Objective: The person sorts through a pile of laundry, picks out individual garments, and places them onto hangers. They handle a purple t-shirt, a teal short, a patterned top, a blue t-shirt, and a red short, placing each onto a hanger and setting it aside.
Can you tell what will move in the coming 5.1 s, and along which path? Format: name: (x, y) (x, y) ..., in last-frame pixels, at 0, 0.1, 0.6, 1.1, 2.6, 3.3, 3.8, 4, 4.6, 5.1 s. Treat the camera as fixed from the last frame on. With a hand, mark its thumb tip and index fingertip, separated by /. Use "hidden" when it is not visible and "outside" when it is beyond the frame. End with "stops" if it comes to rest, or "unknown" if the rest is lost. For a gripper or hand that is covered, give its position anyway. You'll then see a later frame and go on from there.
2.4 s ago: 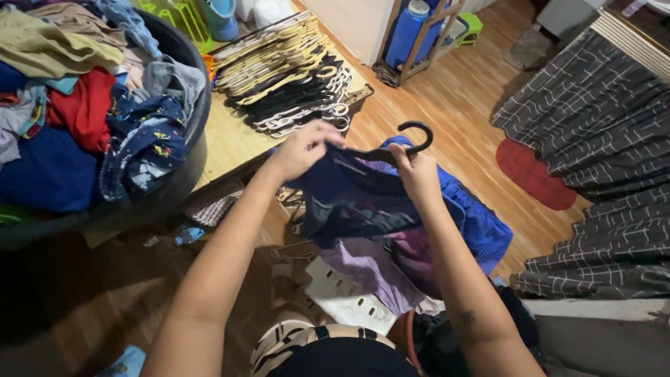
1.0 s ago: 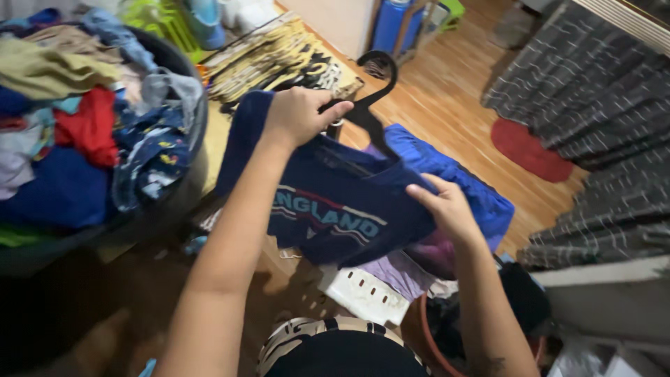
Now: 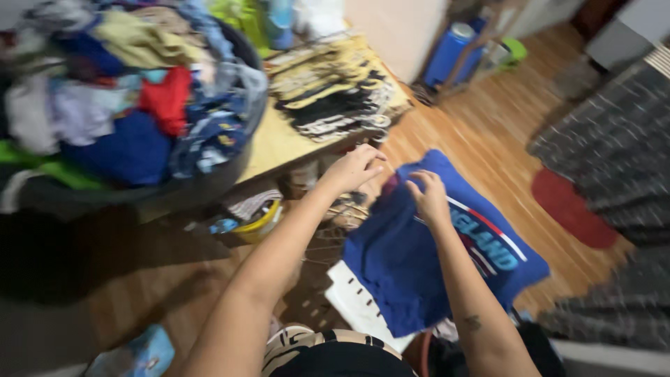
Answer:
navy patterned garment: (213, 138) (213, 138) (182, 135) (222, 108) (102, 140) (149, 153) (130, 154) (68, 172) stops
khaki-yellow garment: (147, 42) (147, 42) (147, 42) (124, 28) (81, 88) (25, 132) (17, 131) (17, 131) (17, 131) hidden
teal garment: hidden hidden hidden (119, 61) (60, 64) (60, 64) (60, 64) (60, 64) (21, 87) (81, 124)
left hand: (381, 170)/(382, 160) (359, 165)/(360, 153) (115, 67)/(79, 30) (61, 17)/(36, 4) (108, 163)/(109, 159) (84, 164)/(83, 138) (102, 158)/(94, 136) (110, 153)/(97, 138) (81, 114)/(63, 80) (79, 122)/(66, 123)
right hand: (407, 183)/(413, 175) (372, 173)/(373, 167) (197, 160)/(170, 125) (243, 83)/(234, 74) (110, 138)/(77, 109) (98, 156)/(93, 151) (86, 165)/(81, 154) (58, 136)/(51, 128) (38, 161)/(26, 141) (75, 70)/(62, 62)

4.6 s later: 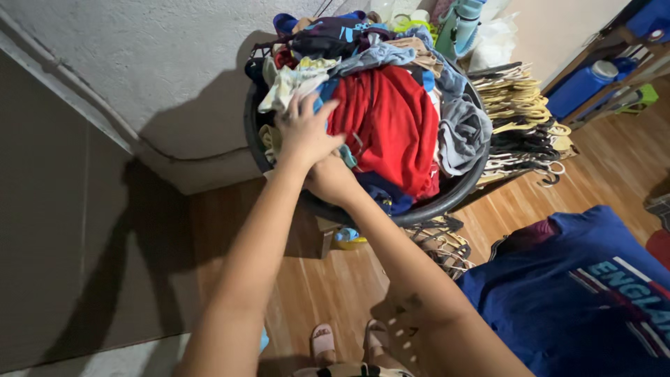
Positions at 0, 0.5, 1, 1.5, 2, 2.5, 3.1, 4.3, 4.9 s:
red shorts with black waistband: (387, 126) (387, 126) (387, 126) (387, 126) (387, 126) (387, 126) (493, 160) outside outside
teal garment: (333, 115) (327, 143) (324, 160) stops
tan garment: (417, 52) (417, 52) (373, 67) (343, 119) (316, 125) (328, 135) hidden (395, 152) (395, 152)
left hand: (337, 135)/(331, 102) (299, 132)/(281, 129) (294, 129)/(268, 113) (319, 121)/(302, 91) (312, 125)/(301, 105) (320, 126)/(311, 119) (357, 148)/(336, 104) (646, 271)/(661, 268) (515, 249)/(518, 243)
right hand: (297, 176)/(291, 156) (347, 95)/(341, 86) (317, 101)/(313, 90) (301, 145)/(304, 121) (324, 172)/(322, 136) (348, 143)/(346, 125) (654, 96)/(635, 96) outside outside/(661, 311)

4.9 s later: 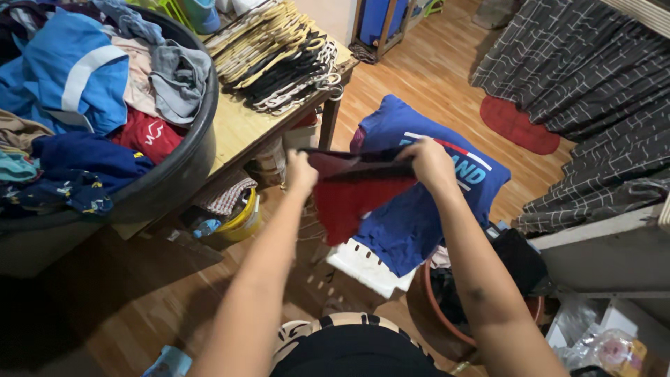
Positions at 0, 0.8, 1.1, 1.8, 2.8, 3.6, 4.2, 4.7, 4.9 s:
red shorts with black waistband: (354, 188) (355, 198) (375, 215) (355, 214) (338, 216) (335, 212) (322, 180) (298, 130) (299, 110)
left hand: (311, 166)/(313, 160) (337, 170)/(341, 162) (369, 178)/(371, 179) (357, 169)/(367, 170) (336, 186)/(333, 174) (290, 193)/(291, 182) (272, 147)/(277, 145) (282, 101)/(290, 105) (286, 98)/(295, 104)
right hand: (411, 163)/(398, 159) (401, 169)/(385, 149) (380, 166)/(377, 158) (376, 219)/(381, 217) (360, 166)/(362, 183) (388, 177)/(383, 159) (392, 165)/(380, 166) (359, 132)/(368, 124) (348, 132)/(349, 120)

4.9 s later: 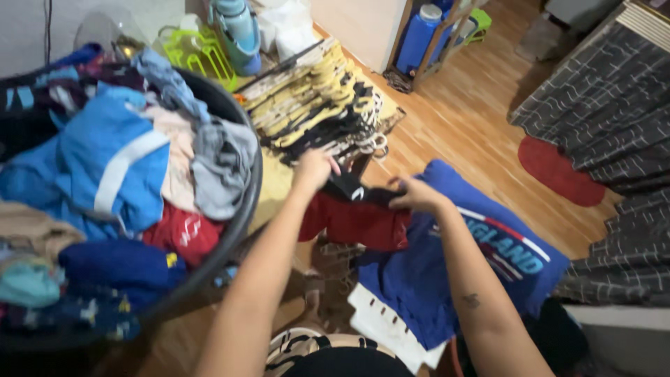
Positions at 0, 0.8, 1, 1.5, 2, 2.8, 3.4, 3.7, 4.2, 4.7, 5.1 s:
red shorts with black waistband: (356, 212) (326, 213) (335, 214) (371, 227) (361, 231) (335, 210) (344, 190) (340, 190) (351, 204) (378, 230) (392, 248)
yellow plastic hanger: hidden (323, 119) (329, 118) (351, 124) (363, 129) (341, 113) (349, 93) (359, 104) (372, 142) (417, 154) (440, 221)
left hand: (329, 164)/(338, 170) (330, 183)/(340, 186) (333, 186)/(343, 187) (369, 184)/(379, 186) (357, 182)/(364, 182) (336, 175)/(334, 172) (344, 147)/(341, 140) (348, 153)/(350, 147) (364, 157)/(365, 167) (402, 188)/(409, 183) (426, 213)/(440, 209)
right hand: (393, 203)/(394, 187) (367, 112)/(365, 111) (377, 107)/(376, 104) (422, 138)/(423, 135) (413, 136)/(413, 137) (390, 114)/(387, 118) (391, 92)/(390, 97) (399, 97)/(396, 102) (392, 165)/(387, 163) (413, 197)/(425, 203) (410, 235)/(417, 235)

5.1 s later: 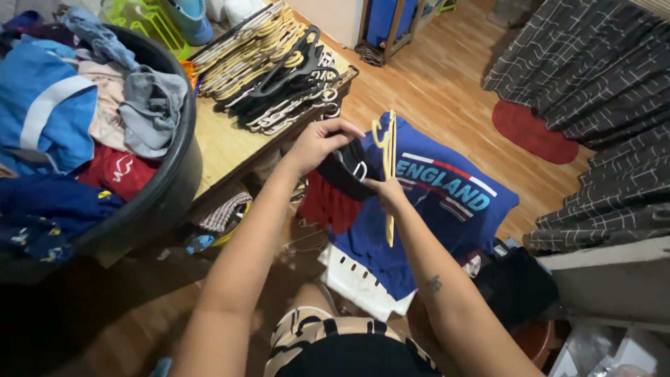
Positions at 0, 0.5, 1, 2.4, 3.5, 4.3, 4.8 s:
red shorts with black waistband: (337, 188) (337, 212) (366, 218) (375, 243) (403, 203) (387, 200) (391, 250)
yellow plastic hanger: (389, 168) (429, 168) (498, 190) (449, 251) (459, 186) (422, 192) (403, 202)
left hand: (349, 141)/(361, 136) (289, 174)/(303, 164) (283, 156)/(292, 152) (368, 171)/(372, 168) (390, 260)/(390, 259) (395, 275)/(392, 270) (401, 275)/(402, 260)
right hand: (362, 183)/(371, 184) (412, 188)/(422, 180) (476, 213)/(484, 203) (456, 257)/(439, 268) (452, 170)/(440, 178) (412, 189)/(401, 201) (404, 220)/(402, 219)

